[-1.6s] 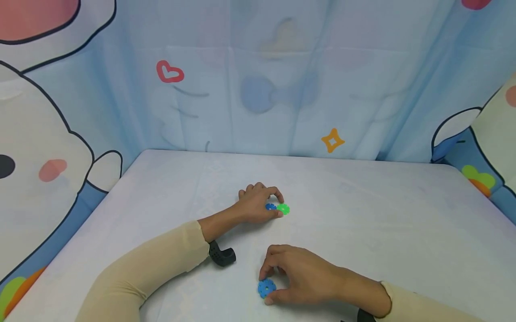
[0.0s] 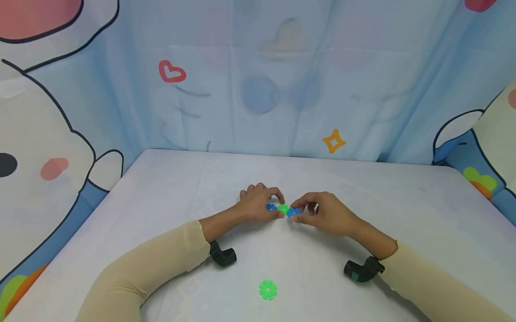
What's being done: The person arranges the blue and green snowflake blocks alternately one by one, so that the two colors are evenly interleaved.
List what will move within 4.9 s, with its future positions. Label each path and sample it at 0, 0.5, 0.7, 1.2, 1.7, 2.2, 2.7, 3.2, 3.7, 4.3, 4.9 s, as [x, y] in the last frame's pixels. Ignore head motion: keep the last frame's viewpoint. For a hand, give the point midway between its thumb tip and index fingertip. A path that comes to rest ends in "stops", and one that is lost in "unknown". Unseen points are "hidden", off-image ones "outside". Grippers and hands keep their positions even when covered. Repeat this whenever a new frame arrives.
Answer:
left hand: [297, 207] [297, 207] [297, 208] [297, 208] [297, 208] [297, 208] [297, 208] [304, 208] [310, 208] stops
right hand: [305, 214] [309, 208] [309, 208] [308, 208] [308, 208] [308, 208] [307, 210] [284, 270] [276, 289] [280, 289] [286, 291]

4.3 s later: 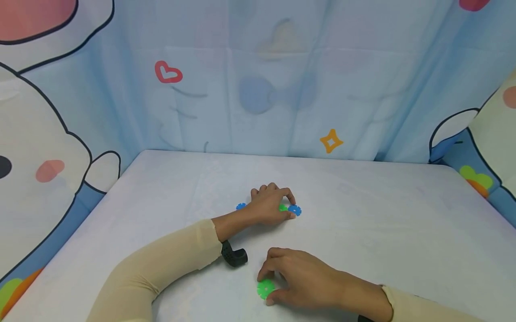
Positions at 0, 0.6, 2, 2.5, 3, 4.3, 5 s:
green snowflake block: [266, 289] [271, 292] [274, 297] [277, 276] [294, 229] [308, 208] [307, 208]
right hand: [277, 289] [283, 291] [284, 294] [287, 274] [306, 228] [321, 205] [320, 206]

